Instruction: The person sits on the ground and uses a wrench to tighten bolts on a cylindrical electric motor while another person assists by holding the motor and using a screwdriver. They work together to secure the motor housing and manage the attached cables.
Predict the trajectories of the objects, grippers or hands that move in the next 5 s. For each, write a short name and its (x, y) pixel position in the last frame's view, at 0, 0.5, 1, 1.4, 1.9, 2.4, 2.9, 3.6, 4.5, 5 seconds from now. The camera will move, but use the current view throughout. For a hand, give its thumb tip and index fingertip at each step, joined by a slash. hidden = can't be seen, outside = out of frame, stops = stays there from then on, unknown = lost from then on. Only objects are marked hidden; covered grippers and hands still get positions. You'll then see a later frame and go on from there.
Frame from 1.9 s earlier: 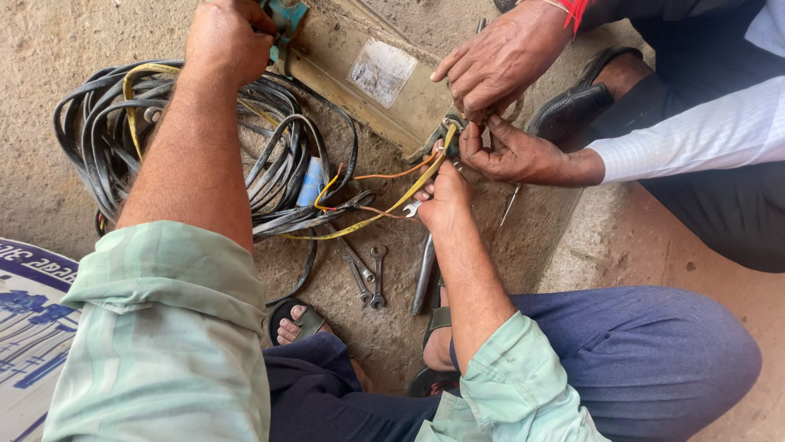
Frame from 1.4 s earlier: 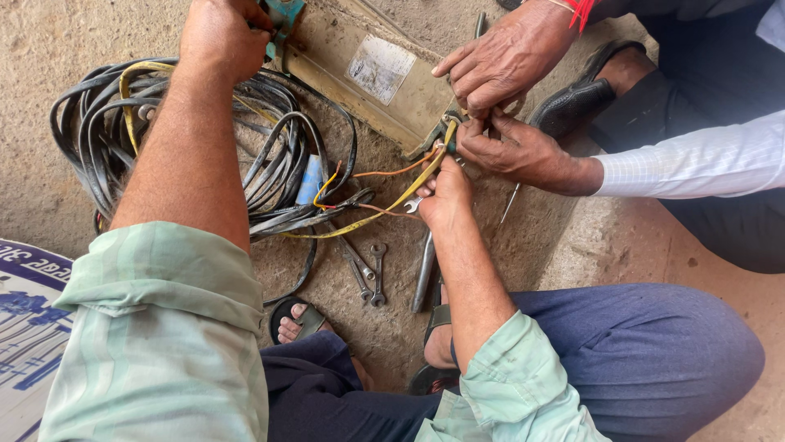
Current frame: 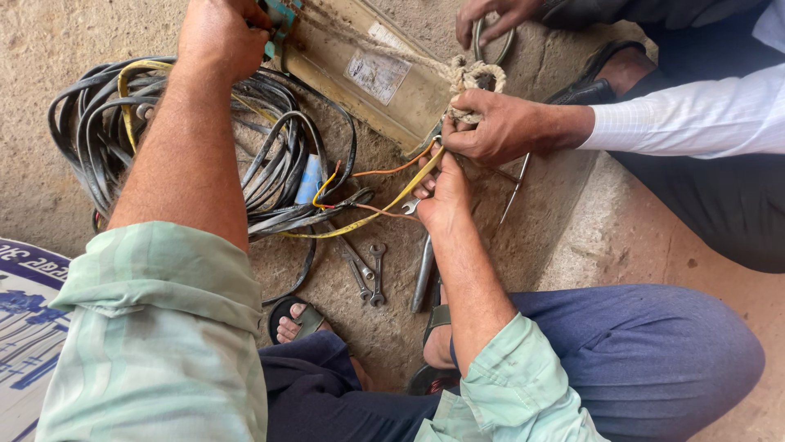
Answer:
small silver open-end wrench: (413, 206) (413, 210) (411, 209) (413, 207) (464, 203) (504, 200) (506, 221) (453, 198) (433, 210) (437, 216)
long dark ring spanner: hidden hidden hidden hidden hidden (261, 110) (235, 135) hidden hidden hidden
coil of grey and yellow cable with blue capacitor: (198, 147) (198, 147) (198, 147) (198, 147) (198, 147) (198, 147) (198, 147) (207, 152) (203, 159) (191, 166)
beige and teal cylindrical electric motor: (359, 61) (359, 61) (359, 61) (359, 61) (360, 63) (372, 74) stops
left hand: (263, 35)/(265, 20) (264, 36)/(267, 22) (266, 34)/(269, 19) (265, 35)/(267, 23) (263, 36)/(268, 19) (257, 48)/(260, 32) (224, 81)/(225, 88) (331, 160)/(309, 128) (292, 156)/(297, 137) (279, 132)/(273, 132)
right hand: (440, 143)/(434, 152) (438, 143)/(431, 157) (437, 141)/(429, 157) (438, 141)/(432, 153) (449, 166)/(453, 170) (485, 196)/(491, 196) (492, 216)/(498, 217) (442, 217)/(454, 196) (426, 217)/(428, 202) (430, 223)/(434, 204)

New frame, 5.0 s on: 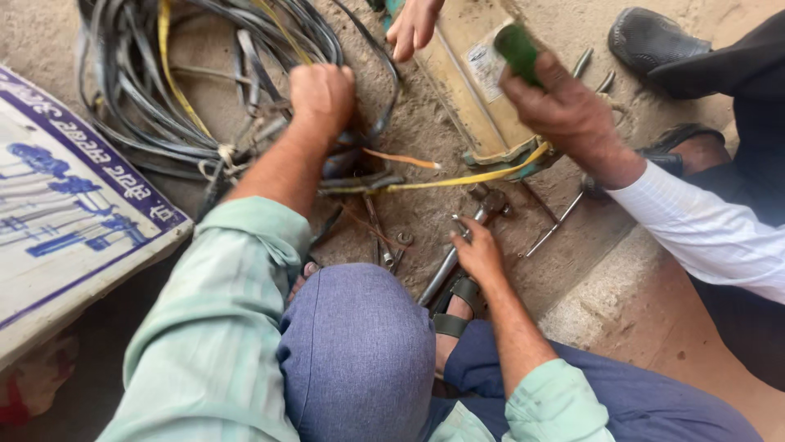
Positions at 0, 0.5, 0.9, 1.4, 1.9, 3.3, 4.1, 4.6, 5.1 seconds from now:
small silver open-end wrench: (462, 228) (441, 196) (433, 192) (452, 197) (453, 199) (483, 181) (478, 177) (474, 178) (470, 179)
coil of grey and yellow cable with blue capacitor: (227, 88) (126, 93) (182, 85) stops
left hand: (341, 88)/(333, 87) (289, 31)/(287, 39) (380, 69)/(381, 81) (380, 39)/(386, 32) (381, 30)/(382, 27) (362, 58)/(363, 51) (364, 42)/(375, 24) (372, 43)/(373, 39) (366, 38)/(376, 23)
right hand: (454, 233)/(463, 215) (441, 209)/(442, 200) (436, 206)/(435, 198) (454, 209)/(455, 201) (450, 211)/(448, 207) (477, 187)/(475, 189) (469, 173)/(464, 181) (458, 169)/(461, 169) (446, 168)/(461, 174)

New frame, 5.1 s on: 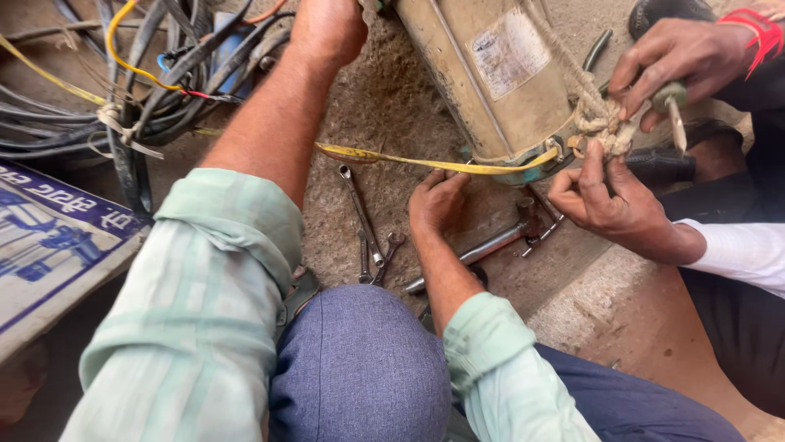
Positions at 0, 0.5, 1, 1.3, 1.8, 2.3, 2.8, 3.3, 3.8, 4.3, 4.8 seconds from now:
small silver open-end wrench: (463, 179) (459, 179) (460, 183) (449, 182) (430, 180) (456, 185) (461, 177) (453, 177) (461, 181) (468, 185) (470, 186)
left hand: (348, 16)/outside (326, 29)/outside (327, 29)/outside (333, 19)/outside (332, 23)/outside (338, 32)/outside (335, 32)/outside (341, 40)/outside stops
right hand: (437, 166)/(453, 172) (445, 191)/(450, 194) (451, 181)/(449, 188) (463, 179)/(455, 177) (433, 173)/(444, 185) (441, 192)/(446, 203) (450, 180)/(449, 195) (442, 178)/(458, 172) (449, 198)/(460, 192) (459, 195)/(462, 197) (451, 191)/(470, 176)

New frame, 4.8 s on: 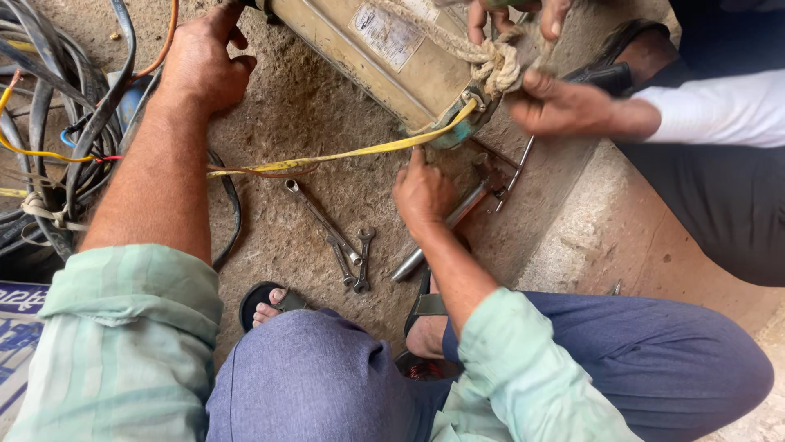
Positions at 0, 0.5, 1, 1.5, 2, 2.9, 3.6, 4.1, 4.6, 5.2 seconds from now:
left hand: (249, 61)/(244, 8) (247, 61)/(240, 2) (245, 53)/outside (247, 57)/outside (248, 68)/(248, 6) (230, 41)/(242, 8) (261, 5)/(267, 4) outside/(266, 12) outside/(264, 8) outside/(268, 8)
right hand: (405, 169)/(420, 149) (393, 167)/(418, 160) (415, 175)/(423, 179) (410, 159)/(418, 173) (412, 175)/(420, 164) (423, 166)/(430, 157) (417, 168)/(421, 178) (418, 164)/(419, 172) (406, 176)/(418, 171) (406, 174)/(419, 172)

